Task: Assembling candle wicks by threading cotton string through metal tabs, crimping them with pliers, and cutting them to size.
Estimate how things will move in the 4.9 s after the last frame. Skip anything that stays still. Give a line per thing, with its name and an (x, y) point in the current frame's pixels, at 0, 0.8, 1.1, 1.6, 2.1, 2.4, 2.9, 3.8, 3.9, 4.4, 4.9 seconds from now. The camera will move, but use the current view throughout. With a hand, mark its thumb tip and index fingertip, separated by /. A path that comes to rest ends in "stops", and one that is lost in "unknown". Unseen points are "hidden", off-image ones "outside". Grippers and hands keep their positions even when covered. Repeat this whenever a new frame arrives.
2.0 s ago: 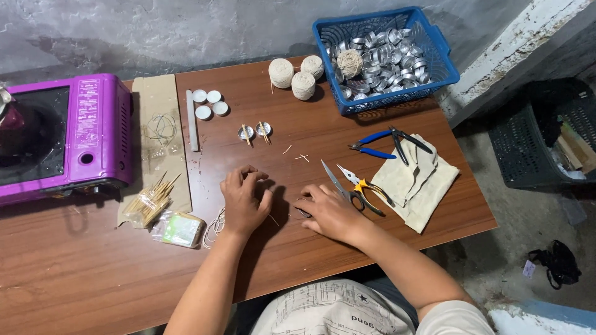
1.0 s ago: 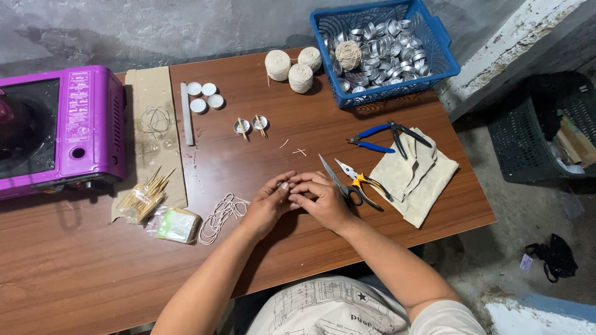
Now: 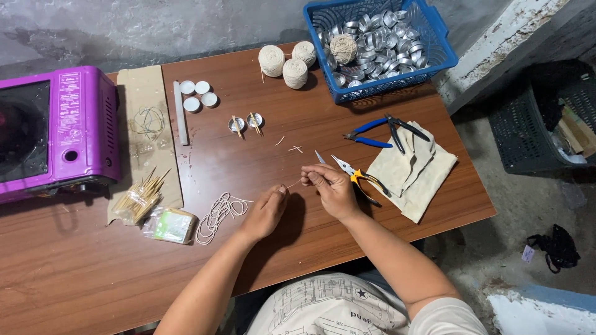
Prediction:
small coil of thin wire: (282, 190) (276, 186) (288, 192) (287, 191) (286, 186) hidden hidden hidden hidden (295, 203) (296, 203)
left hand: (287, 190)/(291, 203) (277, 183)/(280, 199) (289, 191)/(290, 206) (287, 193)/(292, 198) (287, 191)/(292, 184) (293, 195)/(297, 181) (296, 198)/(296, 186) (291, 204)/(290, 177) (288, 204)/(288, 178) (296, 206)/(296, 200) (292, 202)/(290, 198)
right hand: (308, 171)/(301, 170) (308, 182)/(304, 161) (311, 173)/(303, 172) (326, 160)/(315, 161) (324, 161)/(319, 156) (326, 160)/(322, 152) (325, 160)/(324, 153) (324, 163)/(322, 157) (325, 163)/(323, 157) (326, 165)/(325, 158) (319, 171)/(315, 159)

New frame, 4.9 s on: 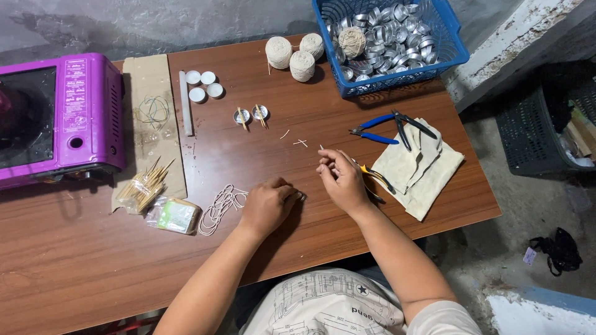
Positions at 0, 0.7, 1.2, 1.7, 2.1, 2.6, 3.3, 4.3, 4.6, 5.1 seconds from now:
small coil of thin wire: (301, 196) (301, 195) (302, 197) (297, 216) (293, 233) stops
pair of wooden toothpicks: hidden hidden hidden hidden hidden hidden hidden (226, 170) (215, 160) (272, 175)
left hand: (297, 196)/(295, 191) (297, 198)/(297, 187) (298, 202)/(297, 193) (304, 197)/(297, 186) (166, 166)/(160, 159) (157, 178)/(154, 171) (177, 150)/(176, 149) (221, 169)/(213, 161) (220, 167)/(208, 152) (275, 178)/(268, 167)
right hand: (325, 165)/(322, 152) (325, 166)/(322, 152) (326, 167)/(324, 152) (325, 168)/(324, 153) (325, 169)/(323, 153) (325, 169)/(323, 153) (324, 169)/(323, 153) (332, 157)/(337, 142) (334, 157)/(339, 142) (329, 161)/(336, 143)

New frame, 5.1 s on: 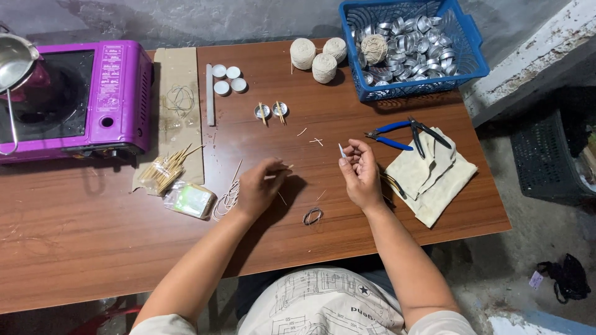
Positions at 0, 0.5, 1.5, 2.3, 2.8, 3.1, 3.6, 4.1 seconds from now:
pair of wooden toothpicks: (286, 168) (286, 168) (289, 175) (280, 181) (286, 178) (290, 177) (286, 172) (283, 167)
left hand: (288, 172)/(283, 161) (285, 174)/(263, 147) (290, 178)/(272, 156) (290, 171)/(277, 159) (297, 178)/(285, 155) (296, 180)/(292, 175) (295, 179)/(295, 174) (287, 174)/(287, 169)
right hand: (342, 159)/(350, 142) (340, 162)/(349, 144) (297, 176)/(295, 166) (288, 176)/(288, 174) (296, 169)/(295, 170) (293, 170)/(293, 169) (293, 176)/(292, 175) (323, 145)/(321, 138)

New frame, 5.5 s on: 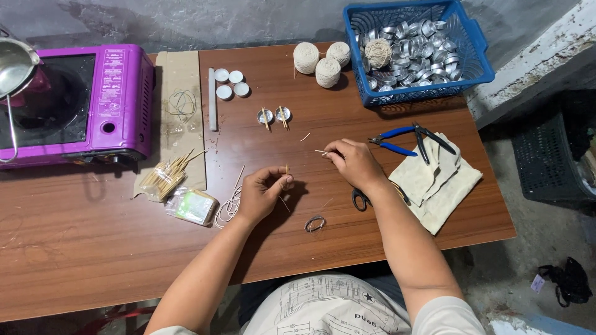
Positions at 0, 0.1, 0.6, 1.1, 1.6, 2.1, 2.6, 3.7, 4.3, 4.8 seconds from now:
short white wick piece: (326, 154) (327, 150) (328, 149) (327, 149) (301, 166) (295, 169) stops
right hand: (329, 154)/(327, 149) (329, 154)/(326, 146) (329, 156)/(326, 146) (329, 154)/(323, 142) (304, 168)/(302, 164) (299, 172)/(297, 169) (297, 176)/(295, 164) (300, 176)/(298, 170) (300, 176)/(296, 167) (300, 174)/(297, 164)

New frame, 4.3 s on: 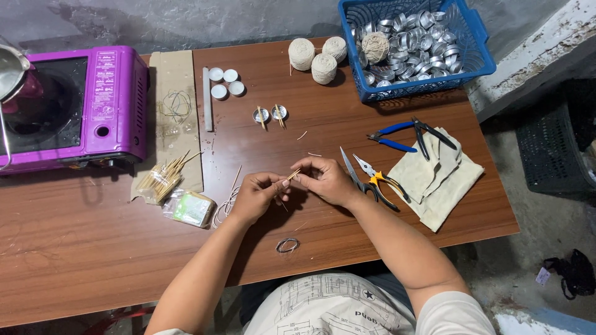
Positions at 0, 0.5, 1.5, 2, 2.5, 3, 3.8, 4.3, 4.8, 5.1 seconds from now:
right hand: (296, 176)/(292, 167) (296, 173)/(293, 163) (293, 175)/(293, 171) (293, 175)/(293, 173) (292, 179)/(292, 178) stops

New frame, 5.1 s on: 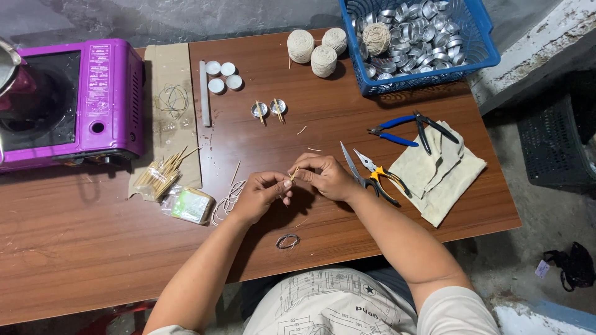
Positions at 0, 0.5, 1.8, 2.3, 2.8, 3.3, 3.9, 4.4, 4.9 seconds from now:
black-handled scissors: (359, 176) (359, 176) (359, 176) (359, 176) (357, 176) (354, 172) (355, 255) (339, 245) (333, 234)
pair of wooden toothpicks: (293, 174) (292, 175) (304, 183) stops
short white wick piece: (291, 174) (292, 175) (300, 185) stops
left hand: (290, 181)/(293, 183) (291, 179)/(293, 179) (300, 190)/(302, 190) stops
right hand: (293, 172)/(288, 173) (294, 169)/(290, 172) (334, 219)/(330, 201) (373, 191)/(377, 176) (358, 192)/(356, 178) (360, 189)/(359, 165) (354, 283)/(348, 255) (336, 267)/(330, 244) (326, 251)/(326, 238)

